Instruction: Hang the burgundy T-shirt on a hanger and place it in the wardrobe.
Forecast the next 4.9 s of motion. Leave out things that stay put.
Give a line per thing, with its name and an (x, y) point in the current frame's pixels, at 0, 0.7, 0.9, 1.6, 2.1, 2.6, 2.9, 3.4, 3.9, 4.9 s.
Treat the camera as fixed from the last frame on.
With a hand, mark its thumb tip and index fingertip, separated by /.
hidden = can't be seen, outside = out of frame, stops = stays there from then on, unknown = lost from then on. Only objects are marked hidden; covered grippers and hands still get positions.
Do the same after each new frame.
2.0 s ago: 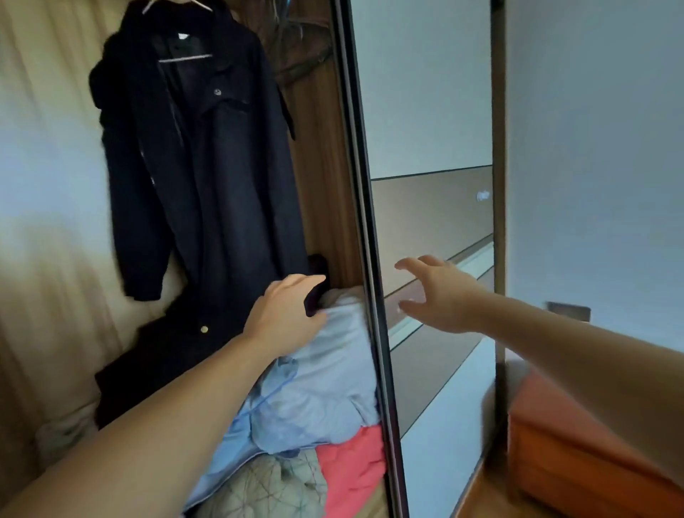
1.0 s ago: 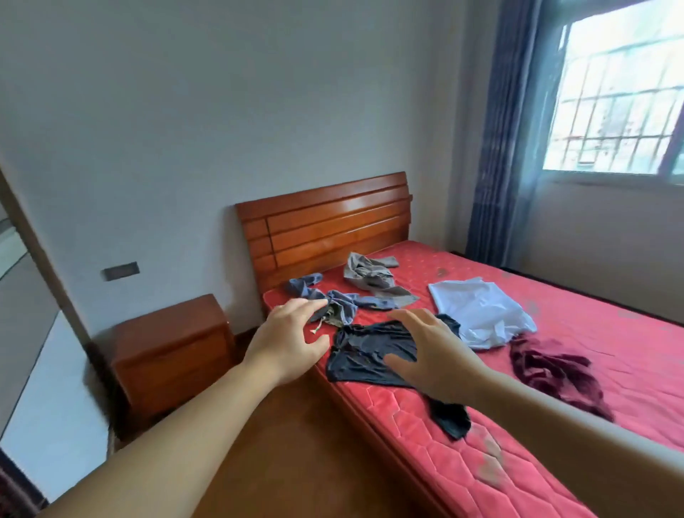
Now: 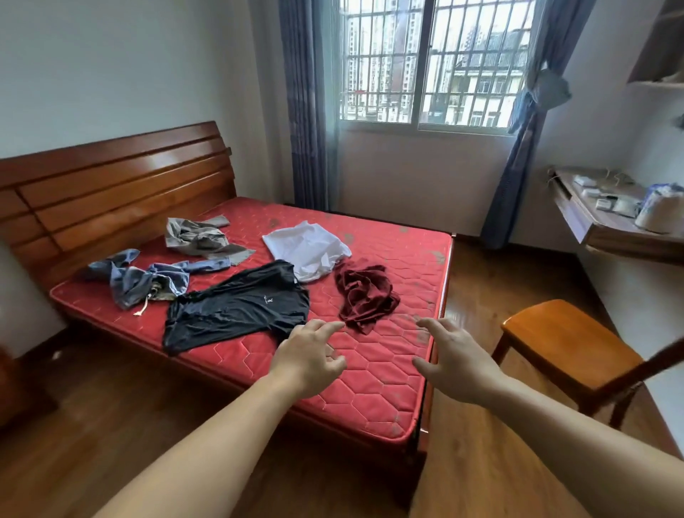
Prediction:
burgundy short-sleeved shirt: (366, 294) (366, 294) (366, 294) (366, 294) (369, 286) (368, 301) (369, 286) (381, 254) (393, 259) (417, 248)
left hand: (345, 352)/(344, 317) (376, 296)/(372, 276) (373, 284)/(368, 267) (366, 245)/(363, 237) (371, 296)/(363, 293) (366, 321)/(369, 322) (363, 290)/(366, 290) (380, 227)/(374, 219) (397, 180)/(398, 185) (400, 189)/(404, 182)
right hand: (409, 355)/(413, 315) (430, 291)/(436, 269) (424, 276)/(429, 258) (395, 239)/(396, 228) (393, 286)/(394, 284) (385, 313)/(388, 314) (387, 288)/(388, 292) (387, 191)/(385, 195) (396, 217)/(400, 210) (395, 143)/(401, 140)

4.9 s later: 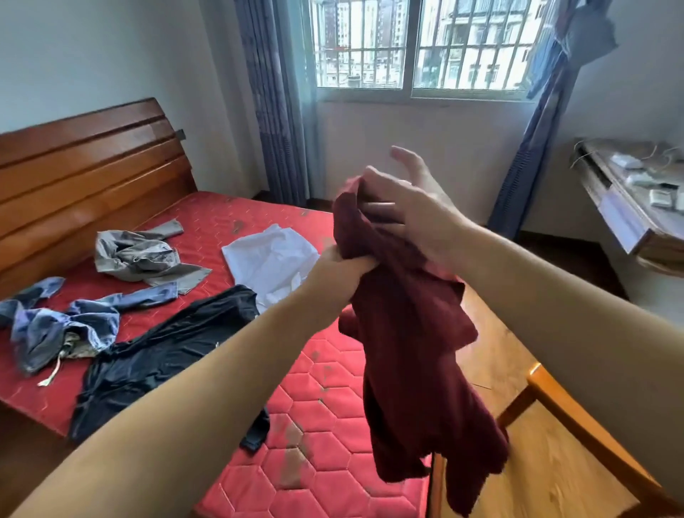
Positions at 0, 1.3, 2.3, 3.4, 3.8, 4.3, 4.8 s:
burgundy short-sleeved shirt: (415, 358) (377, 339) (402, 368) (396, 380) (382, 378) (405, 334) (404, 309)
left hand: (378, 261)/(386, 251) (352, 237)/(365, 241) (382, 278)/(382, 289) (380, 258)/(376, 276) (373, 256)/(370, 274) (385, 244)/(395, 249) (304, 267)/(303, 288)
right hand: (361, 180)/(375, 163) (405, 245)/(409, 265) (422, 289)/(412, 262) (456, 295)/(434, 300) (422, 299)/(421, 304) (395, 180)/(399, 202) (467, 123)/(460, 144)

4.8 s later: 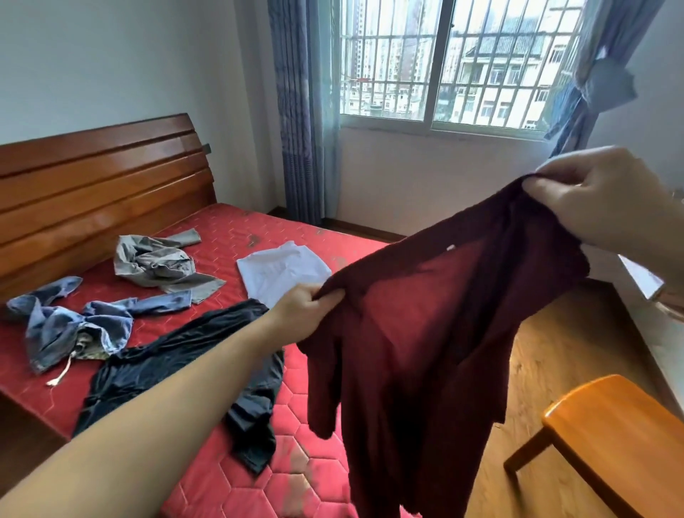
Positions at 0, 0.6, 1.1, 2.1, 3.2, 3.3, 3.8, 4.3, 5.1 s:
burgundy short-sleeved shirt: (433, 342) (334, 383) outside hidden hidden hidden hidden hidden hidden
left hand: (340, 293)/(337, 313) (178, 234)/(145, 294) unknown
right hand: (522, 173)/(514, 193) (401, 239)/(417, 255) outside unknown

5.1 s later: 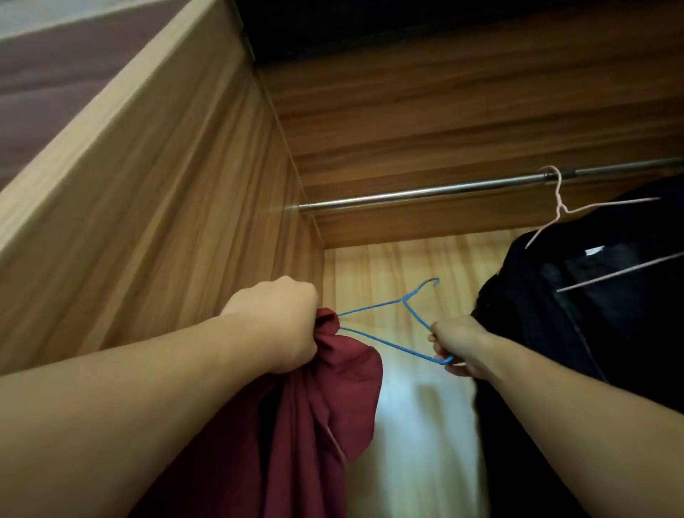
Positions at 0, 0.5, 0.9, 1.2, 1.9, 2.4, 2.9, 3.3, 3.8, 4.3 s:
burgundy short-sleeved shirt: (294, 427) outside hidden hidden hidden hidden hidden hidden hidden hidden
blue wire hanger: (398, 324) (470, 512) outside hidden hidden hidden hidden hidden hidden hidden
left hand: (307, 328)/(299, 322) (321, 463)/(294, 476) outside unknown
right hand: (438, 337)/(430, 342) outside outside unknown

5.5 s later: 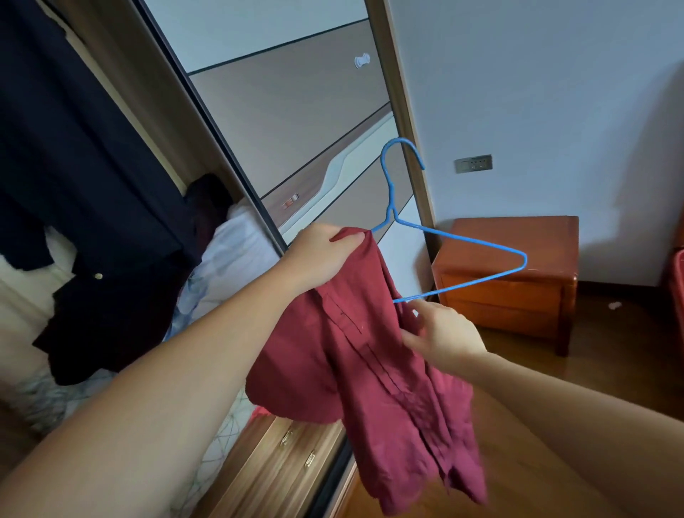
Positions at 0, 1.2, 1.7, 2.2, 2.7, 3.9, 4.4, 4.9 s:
burgundy short-sleeved shirt: (363, 374) (379, 365) (386, 362) (385, 352) (404, 363) (369, 327) (187, 255) outside
blue wire hanger: (411, 256) (338, 294) (361, 268) (341, 260) (347, 265) (257, 239) outside outside
left hand: (360, 232)/(342, 257) (289, 272)/(280, 296) (331, 261)/(323, 283) (307, 253)/(319, 255) (267, 264)/(255, 292) (225, 233)/(236, 229) (13, 133)/outside outside
right hand: (398, 326)/(409, 318) (440, 199)/(424, 205) (386, 224)/(365, 221) (357, 239)/(357, 230) (315, 226)/(321, 235) (392, 231)/(423, 245) (134, 88)/(173, 128) outside

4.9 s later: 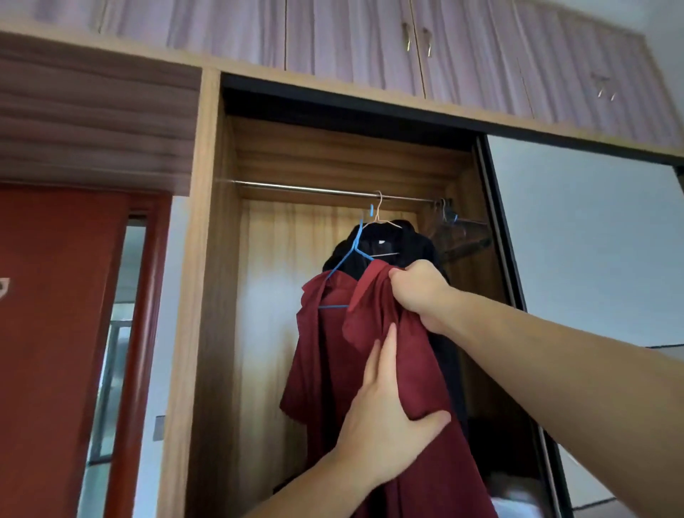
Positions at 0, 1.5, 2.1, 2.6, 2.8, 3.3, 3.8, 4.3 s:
burgundy short-sleeved shirt: (369, 374) (298, 282) (287, 276) (281, 266) (280, 265) (283, 279) (289, 298) (291, 316)
blue wire hanger: (351, 272) (300, 232) (284, 233) (276, 222) (273, 216) (275, 228) (278, 221) (278, 221)
left hand: (451, 413)/(393, 317) (296, 311)/(299, 300) (282, 298)/(284, 287) (280, 287)/(283, 275) (276, 287)/(280, 278) (285, 307)/(286, 295) (292, 323)/(286, 313) (309, 356)/(283, 321)
right hand: (393, 269)/(387, 284) (326, 229)/(325, 234) (311, 224)/(310, 229) (300, 215)/(301, 218) (295, 213)/(297, 215) (299, 221)/(297, 226) (284, 272)/(286, 271) (308, 324)/(319, 318)

